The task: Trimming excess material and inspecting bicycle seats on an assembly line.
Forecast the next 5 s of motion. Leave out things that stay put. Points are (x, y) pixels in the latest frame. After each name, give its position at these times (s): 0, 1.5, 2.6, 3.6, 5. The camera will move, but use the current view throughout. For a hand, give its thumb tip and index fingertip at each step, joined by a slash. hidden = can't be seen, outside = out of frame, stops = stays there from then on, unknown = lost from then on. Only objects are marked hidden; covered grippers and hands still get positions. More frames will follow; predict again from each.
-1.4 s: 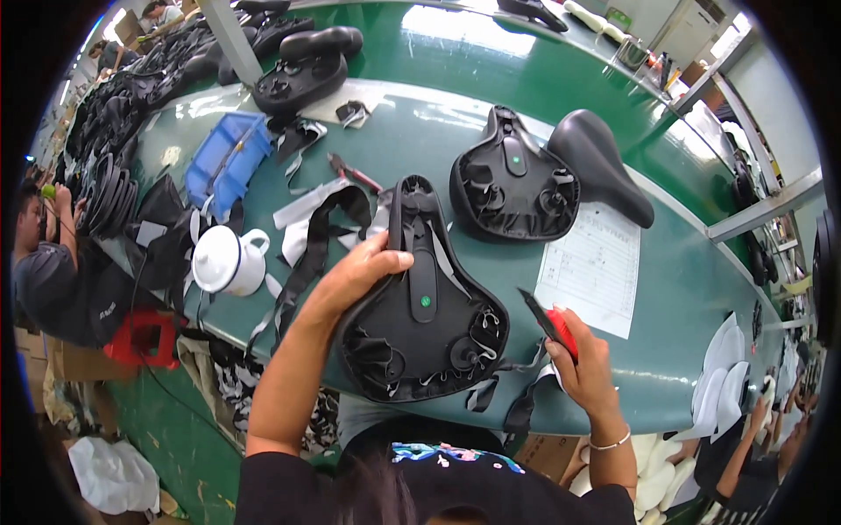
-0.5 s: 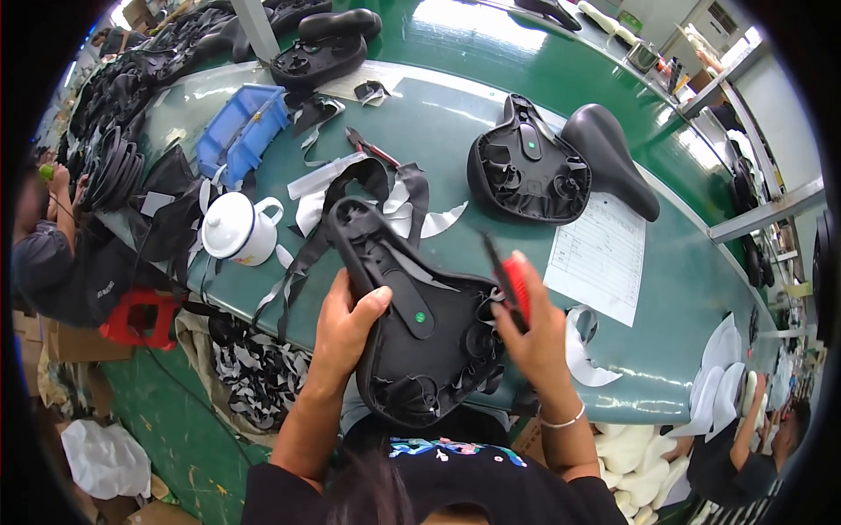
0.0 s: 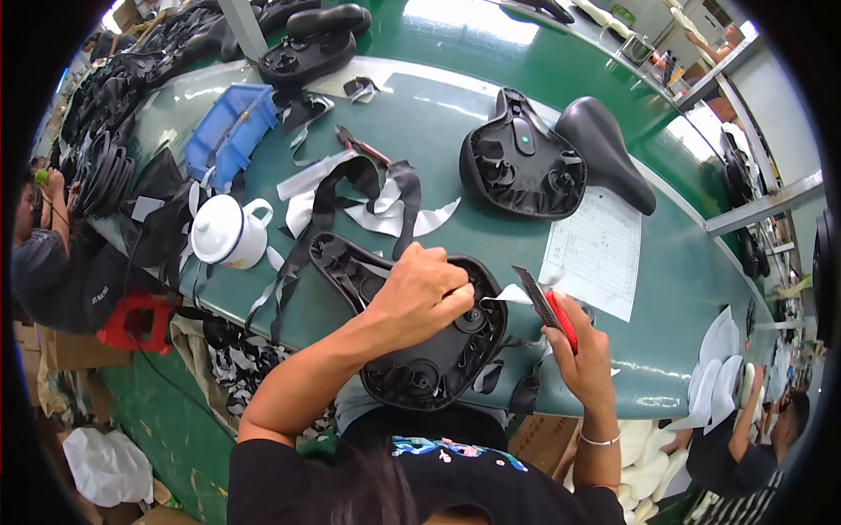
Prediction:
black bicycle seat with green sticker: (420, 336) (423, 340) (434, 375) (384, 21) (384, 21)
black bicycle seat with green sticker: (523, 164) (523, 164) (523, 164) (523, 163) (415, 337)
red utility knife: (552, 312) (515, 326) (536, 333) (552, 221) (513, 288)
black and grey trim strip: (506, 295) (481, 224) (470, 335) (426, 351) (358, 360)
left hand: (472, 301)/(449, 301) (480, 258)/(462, 255) (489, 315)/(486, 306) (428, 332)/(451, 314) (378, 308)/(363, 283)
right hand: (545, 331)/(561, 287) (523, 355)/(530, 309) (554, 361)/(537, 318) (539, 227)/(543, 212) (510, 320)/(543, 268)

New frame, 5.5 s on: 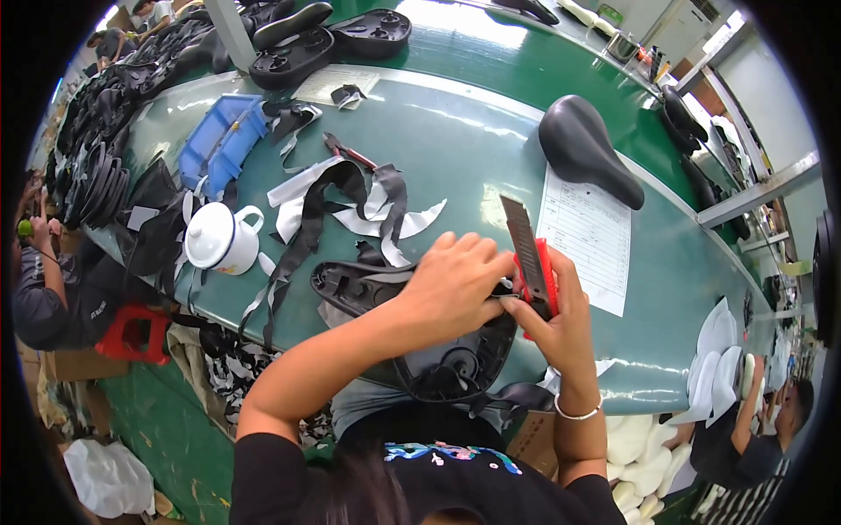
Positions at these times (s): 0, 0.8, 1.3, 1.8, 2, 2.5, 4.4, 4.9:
black bicycle seat with green sticker: (434, 335) (455, 314) (452, 316) (447, 305) (451, 307) (442, 305) (430, 365) (436, 261)
red utility knife: (532, 269) (545, 327) (538, 316) (524, 305) (531, 294) (528, 271) (507, 369) (607, 339)
long black and grey trim strip: hidden (460, 274) (453, 272) (397, 247) (428, 332) (400, 276) (194, 295) (355, 221)
left hand: (497, 296)/(495, 266) (495, 239)/(499, 262) (466, 207)/(477, 223) (412, 205)/(426, 202) (465, 265)/(473, 245) (413, 212)/(431, 207) (121, 356)/(156, 330) (377, 216)/(362, 208)
right hand: (515, 302)/(540, 243) (545, 341)/(550, 296) (542, 335)/(547, 290) (533, 335)/(538, 290) (533, 323)/(538, 280) (553, 294)/(532, 260) (520, 403)/(522, 357) (589, 349)/(593, 336)

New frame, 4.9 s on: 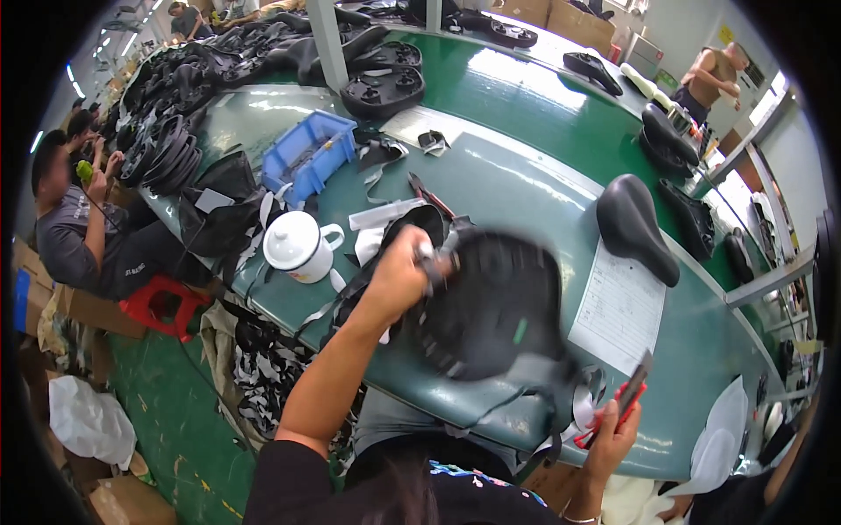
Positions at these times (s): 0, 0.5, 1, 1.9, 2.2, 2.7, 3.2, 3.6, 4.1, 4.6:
black bicycle seat with green sticker: (489, 308) (491, 113) stops
red utility knife: (626, 396) (505, 395) (410, 332) (423, 293) (426, 312) (427, 317) (405, 311) (367, 267) (637, 134) (599, 105)
red-handled pliers: (430, 198) (430, 198) (430, 198) (499, 290) (487, 317) (483, 326) (395, 198) (408, 194) (443, 204) (443, 204)
black bicycle seat with green sticker: (661, 155) (661, 155) (661, 155) (661, 155) (661, 155) (661, 155) (661, 155) (661, 155) (661, 155) (581, 92)
long black and grey trim strip: (428, 260) (414, 412) hidden hidden hidden hidden hidden hidden hidden hidden
bunch of black and white scrap strips: (401, 234) (426, 364) hidden hidden hidden hidden hidden hidden hidden hidden
curled white and black scrap strip: (585, 400) (526, 383) hidden hidden hidden hidden hidden hidden hidden hidden
left hand: (450, 259)/(436, 249) (402, 433)/(420, 419) (398, 331)/(410, 314) (430, 316)/(433, 303) (429, 347)/(436, 309) (430, 348)/(435, 320) (415, 331)/(426, 299) (390, 267)/(400, 259) (546, 206)/(536, 201) (557, 227)/(551, 229)
right hand: (609, 403)/(614, 393) (495, 409)/(503, 378) (418, 305)/(410, 283) (498, 314)/(507, 310) (486, 338)/(491, 323) (481, 346)/(490, 339) (398, 220)/(409, 219) (405, 209)/(418, 183) (609, 138)/(618, 142) (583, 112)/(589, 112)

